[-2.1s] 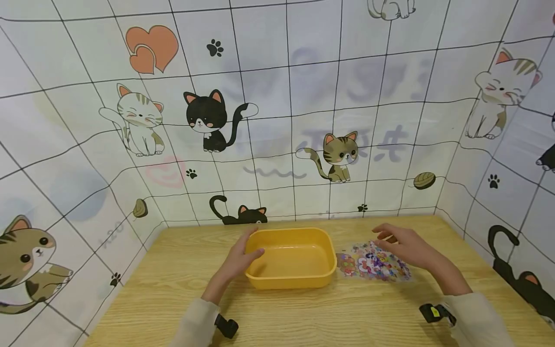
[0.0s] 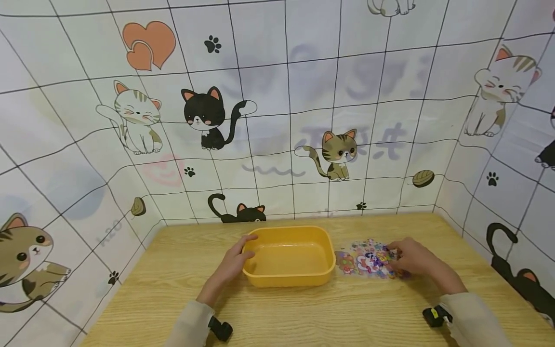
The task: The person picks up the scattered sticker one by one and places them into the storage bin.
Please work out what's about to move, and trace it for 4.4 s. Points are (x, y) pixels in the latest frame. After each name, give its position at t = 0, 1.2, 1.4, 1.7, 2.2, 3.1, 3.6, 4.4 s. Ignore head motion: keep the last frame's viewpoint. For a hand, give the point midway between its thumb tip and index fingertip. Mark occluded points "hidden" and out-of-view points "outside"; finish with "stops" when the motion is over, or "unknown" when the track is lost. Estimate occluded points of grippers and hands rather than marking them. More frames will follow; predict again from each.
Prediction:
clear sticker sheet with purple pony: (373, 256) (374, 259) (374, 260) (373, 261) (376, 264) (389, 259) (390, 255) (390, 245)
right hand: (391, 257) (398, 257) (398, 256) (398, 255) (403, 256) (413, 250) (416, 247) (417, 239)

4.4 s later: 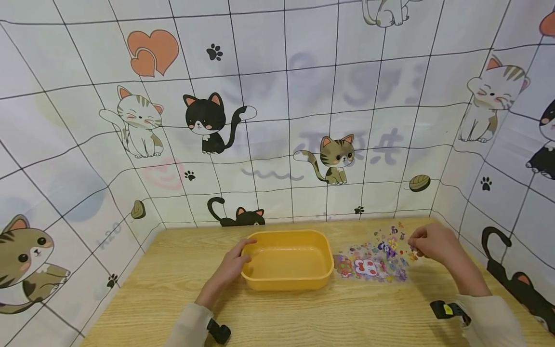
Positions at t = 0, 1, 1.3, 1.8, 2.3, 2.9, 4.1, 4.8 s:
clear sticker sheet with purple pony: (387, 248) (380, 233) (378, 234) (372, 234) (368, 233) (363, 231) (351, 232) (345, 233)
right hand: (413, 242) (402, 229) (398, 229) (393, 229) (392, 229) (389, 226) (379, 227) (373, 229)

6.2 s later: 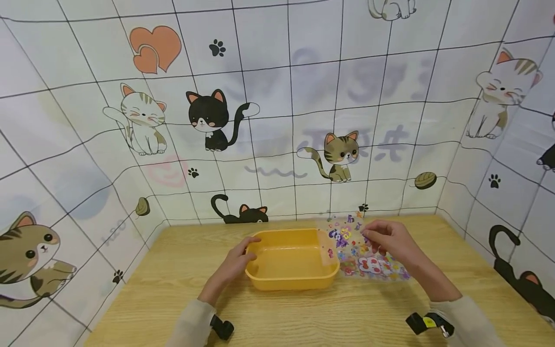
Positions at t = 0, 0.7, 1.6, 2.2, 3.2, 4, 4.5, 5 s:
clear sticker sheet with purple pony: (339, 238) (330, 239) (307, 241) (297, 242) (284, 244) (279, 250) (277, 253) (282, 257)
right hand: (366, 233) (355, 234) (332, 236) (320, 235) (302, 236) (294, 237) (296, 243) (302, 245)

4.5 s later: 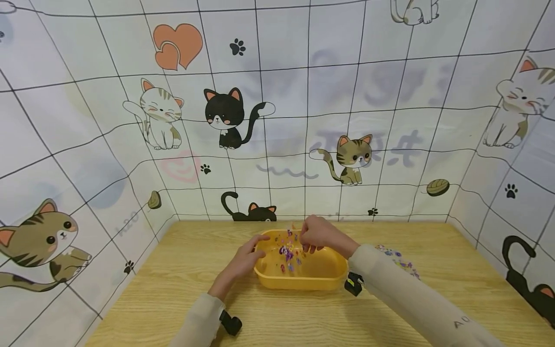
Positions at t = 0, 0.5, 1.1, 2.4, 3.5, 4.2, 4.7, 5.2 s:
clear sticker sheet with purple pony: (287, 253) (292, 257) (296, 263) stops
right hand: (306, 243) (312, 246) (316, 249) (320, 257) (349, 235) (405, 254) (407, 266) (408, 268)

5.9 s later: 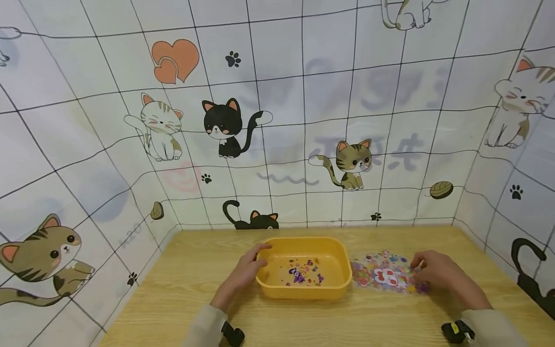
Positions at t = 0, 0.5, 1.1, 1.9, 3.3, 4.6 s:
clear sticker sheet with white bunny: (386, 277) (386, 277) (386, 277) hidden (390, 262) (394, 248)

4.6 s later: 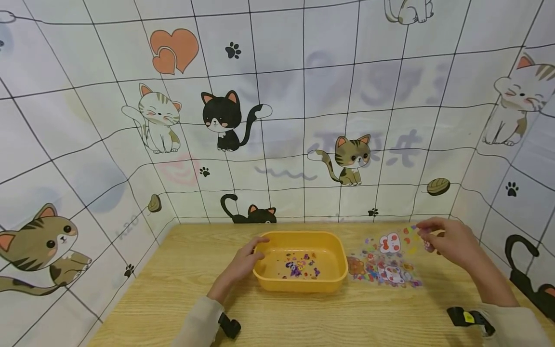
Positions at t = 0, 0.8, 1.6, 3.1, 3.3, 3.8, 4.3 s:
clear sticker sheet with white bunny: (390, 243) (388, 236) (383, 228) (346, 228) (342, 229) (330, 235) (317, 240)
right hand: (421, 231) (422, 224) (421, 217) (379, 213) (373, 214) (358, 219) (342, 222)

